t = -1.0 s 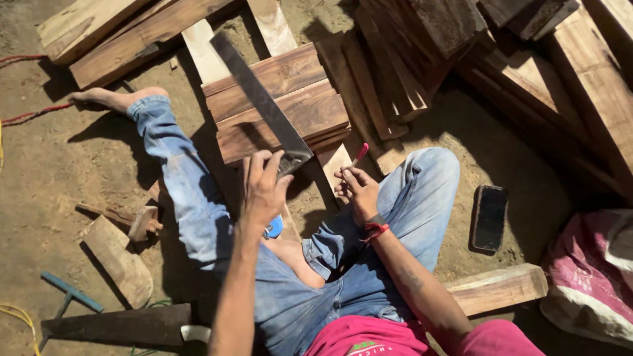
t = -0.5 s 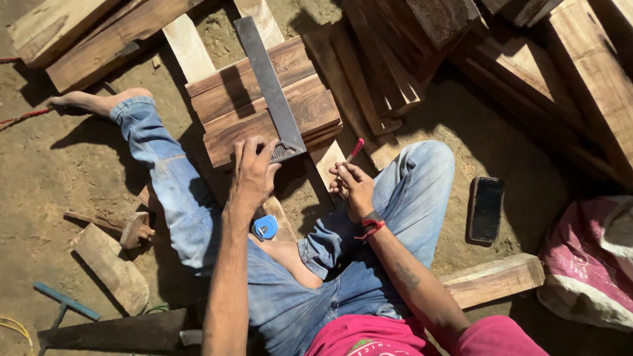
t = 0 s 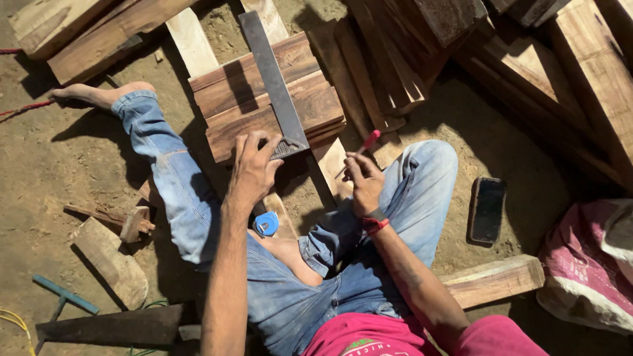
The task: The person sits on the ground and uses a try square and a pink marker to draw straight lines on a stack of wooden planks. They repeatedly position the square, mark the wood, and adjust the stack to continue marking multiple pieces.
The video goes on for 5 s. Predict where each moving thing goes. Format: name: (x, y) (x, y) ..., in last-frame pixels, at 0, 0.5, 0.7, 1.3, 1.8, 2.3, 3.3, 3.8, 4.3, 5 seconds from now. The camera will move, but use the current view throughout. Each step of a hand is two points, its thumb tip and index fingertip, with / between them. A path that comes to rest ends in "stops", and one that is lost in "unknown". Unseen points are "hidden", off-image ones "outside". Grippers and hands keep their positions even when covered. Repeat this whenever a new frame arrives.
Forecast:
pink marker: (362, 149) (320, 103) (315, 105) (319, 110) (345, 128) (367, 125) (386, 149) (376, 127) (323, 95) (380, 88)
right hand: (349, 158)/(348, 152) (308, 104)/(307, 94) (303, 107)/(302, 96) (309, 115)/(304, 105) (333, 137)/(329, 129) (350, 130)/(351, 121) (374, 150)/(375, 144) (355, 128)/(356, 119) (311, 99)/(306, 87) (367, 88)/(367, 77)

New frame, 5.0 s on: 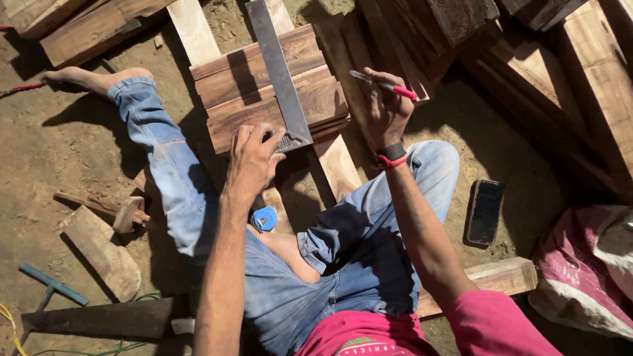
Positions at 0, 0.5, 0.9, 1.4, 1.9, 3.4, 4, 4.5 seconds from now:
metal try square: (283, 84) (282, 84) (282, 83) (283, 83) (282, 83) (180, 185) (181, 173) (290, 82)
pink marker: (386, 85) (328, 91) (332, 118) (316, 76) (318, 84) (213, 127) (352, 72) (392, 111)
left hand: (284, 158)/(283, 132) (282, 157)/(283, 131) (281, 156)/(285, 130) (279, 157)/(282, 133) (280, 156)/(282, 134) (238, 228)/(218, 215) (239, 221)/(218, 208) (281, 156)/(283, 128)
right hand: (373, 85)/(374, 74) (316, 94)/(312, 80) (318, 119)/(312, 109) (307, 95)/(310, 88) (308, 104)/(312, 97) (231, 139)/(204, 103) (338, 107)/(332, 50) (372, 121)/(371, 100)

